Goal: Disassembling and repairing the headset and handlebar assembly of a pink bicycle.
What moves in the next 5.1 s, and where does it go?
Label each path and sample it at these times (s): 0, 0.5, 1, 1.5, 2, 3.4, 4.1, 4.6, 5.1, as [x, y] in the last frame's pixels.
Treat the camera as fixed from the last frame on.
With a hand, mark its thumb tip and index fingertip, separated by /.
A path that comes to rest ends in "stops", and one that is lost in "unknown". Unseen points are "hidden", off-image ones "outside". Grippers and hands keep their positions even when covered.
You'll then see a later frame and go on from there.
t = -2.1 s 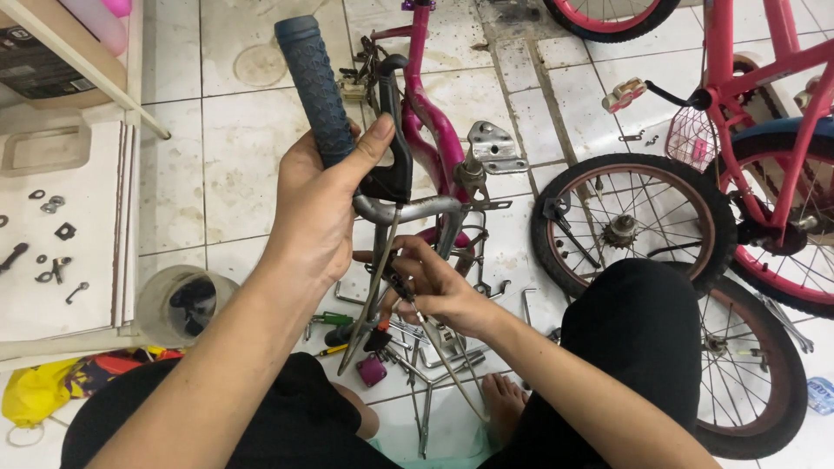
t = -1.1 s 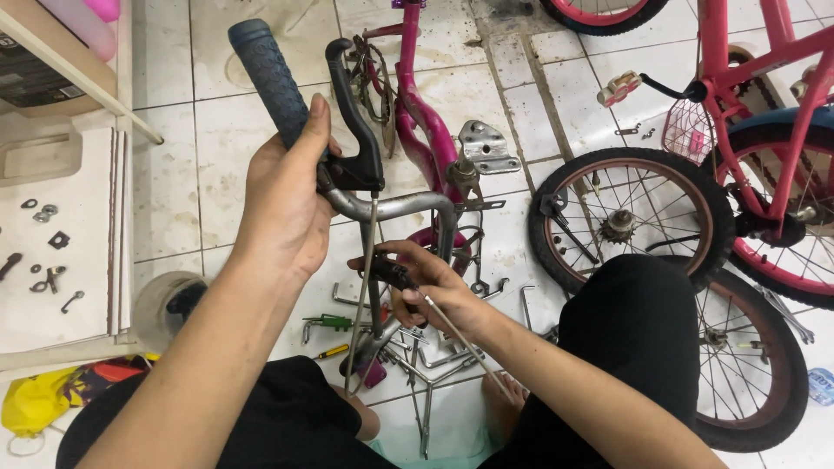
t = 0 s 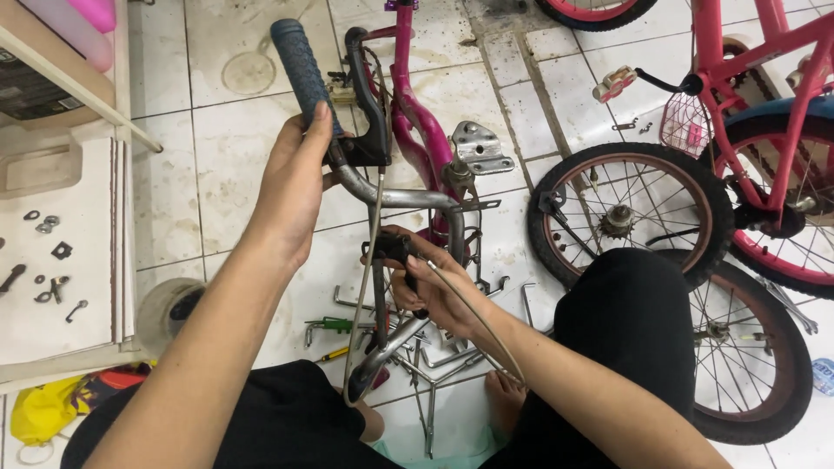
silver handlebar with blue grips: [424, 241] [420, 233] [400, 222] [382, 178] [399, 96] [318, 137] [330, 199] [309, 195] [305, 206]
black brake lever: [395, 250] [394, 229] [366, 213] [339, 174] [441, 91] [440, 313] [344, 267] [336, 306] [352, 310]
loose gray brake cable: [480, 319] [489, 291] [473, 277] [501, 260] hidden [399, 351] [278, 386] [270, 385] [282, 391]
left hand: [325, 102]/[338, 116] [368, 297]/[363, 309] [374, 351]/[370, 333] [329, 304]/[293, 307] [318, 184]/[242, 212] [289, 223]/[228, 242] [307, 280]/[285, 318] [288, 266]/[277, 303] [284, 264]/[276, 301]
right hand: [406, 256]/[382, 226] [410, 231]/[389, 214] [384, 216]/[388, 222] [370, 178]/[339, 138] [484, 103]/[438, 43] [419, 336]/[449, 291] [314, 291]/[345, 257] [316, 316]/[323, 279] [346, 290]/[336, 297]

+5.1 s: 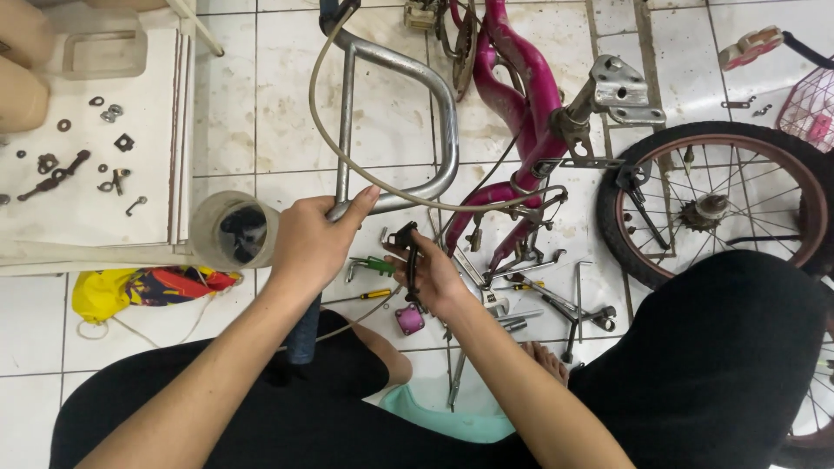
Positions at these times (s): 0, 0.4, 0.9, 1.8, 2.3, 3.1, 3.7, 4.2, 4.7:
silver handlebar with blue grips: [397, 130] [392, 136] [401, 144] [528, 36] [594, 37] outside [803, 131] [630, 134] [621, 111]
black brake lever: [408, 254] [382, 231] [377, 183] stops
loose gray brake cable: [349, 324] [340, 310] hidden hidden hidden hidden hidden hidden [203, 296]
left hand: [366, 192]/[350, 230] [367, 192]/[352, 232] [387, 215]/[371, 254] [433, 273]/[438, 254] [519, 283]/[514, 241] [525, 285]/[524, 229] [442, 289]/[434, 247] [426, 378]/[406, 348] [253, 269]/[238, 246]
right hand: [413, 232]/[398, 238] [390, 215]/[386, 218] [415, 252]/[416, 227] [434, 120]/[420, 117] [519, 114]/[516, 61] outside [816, 105]/[788, 104] [634, 133]/[633, 140] [615, 137]/[619, 142]

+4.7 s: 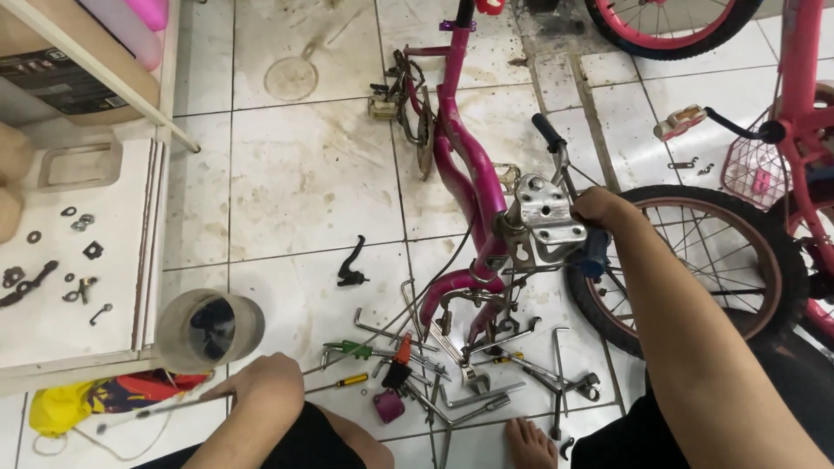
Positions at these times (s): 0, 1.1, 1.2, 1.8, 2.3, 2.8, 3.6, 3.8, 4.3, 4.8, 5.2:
silver handlebar with blue grips: [573, 189] [569, 184] [565, 181] [544, 169] [553, 176] [567, 201] [571, 209] [566, 225] stops
pink bicycle frame with fork: [469, 163] [469, 163] [469, 163] [469, 163] [469, 163] [469, 163] [469, 163] [469, 163] [469, 163] [480, 185] [482, 188]
loose gray brake cable: [169, 406] [277, 321] [290, 332] [310, 345] [322, 348] [326, 340] [377, 357] [377, 357] [377, 357] hidden hidden
left hand: [223, 372]/[209, 346] [249, 312]/[250, 305] [272, 326]/[266, 312] [325, 360]/[273, 339] [329, 354]/[269, 334] [332, 351]/[271, 337] [443, 339]/[426, 298] [497, 357]/[477, 311] [468, 313]/[462, 337] [463, 327]/[439, 289] [469, 332]/[434, 289]
right hand: [572, 212]/[576, 216] [569, 215]/[574, 223] [562, 216]/[560, 225] [508, 205]/[505, 211] [542, 210]/[536, 214] [536, 238]/[534, 227] [517, 260]/[525, 254] [510, 278]/[524, 264] [496, 303]/[509, 278] [522, 318]/[512, 315] [518, 308]/[495, 298]

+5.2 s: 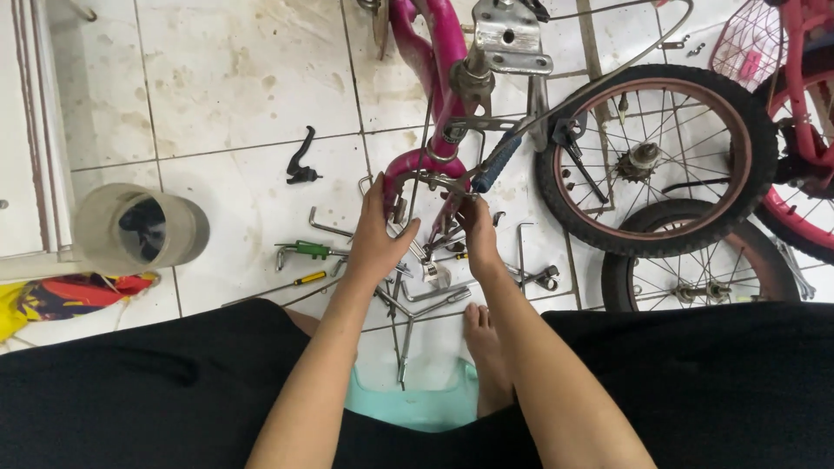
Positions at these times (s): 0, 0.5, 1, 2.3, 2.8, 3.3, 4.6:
pink bicycle frame with fork: [438, 55] [419, 40] [425, 45] [445, 45] [443, 36] [431, 35] [430, 43]
left hand: [416, 219]/[379, 174] [399, 212]/[376, 167] [405, 213]/[385, 170] [410, 213]/[393, 167] [403, 219]/[387, 167] [388, 222]/[373, 169] [429, 214]/[393, 144]
right hand: [474, 196]/[451, 188] [462, 202]/[438, 213] [477, 190]/[448, 192] [451, 152]/[501, 107] [447, 115]/[462, 103] [413, 105]/[426, 108] [397, 111]/[434, 36]

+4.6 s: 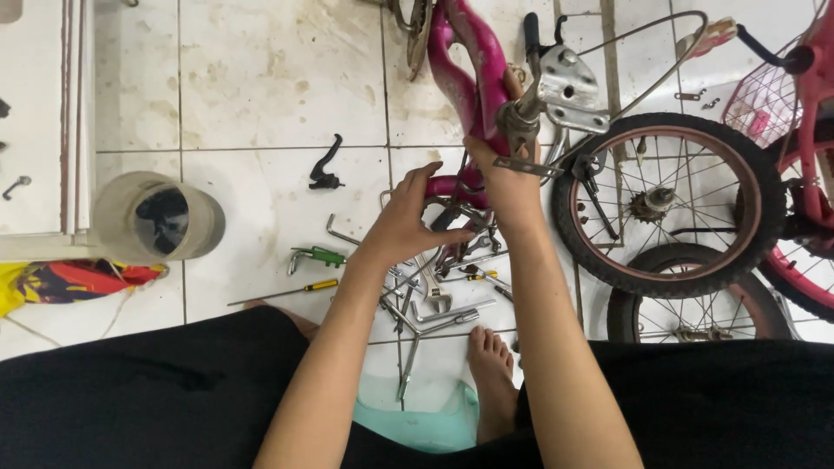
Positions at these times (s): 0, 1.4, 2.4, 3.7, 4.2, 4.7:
pink bicycle frame with fork: [476, 72] [498, 50] [420, 52] [323, 107] [321, 141] [341, 142]
orange and black tool: hidden hidden [388, 280] [364, 277] [389, 300] [409, 289]
left hand: [473, 239]/[440, 167] [585, 131]/[562, 87] [485, 53]/[465, 74] [370, 71]/[368, 72] [368, 79]/[366, 77] [377, 77]/[366, 79]
right hand: [460, 139]/[505, 74] [488, 215]/[473, 227] [431, 193]/[406, 206] [346, 280]/[364, 241] [384, 285]/[393, 271] [372, 281]/[377, 271]

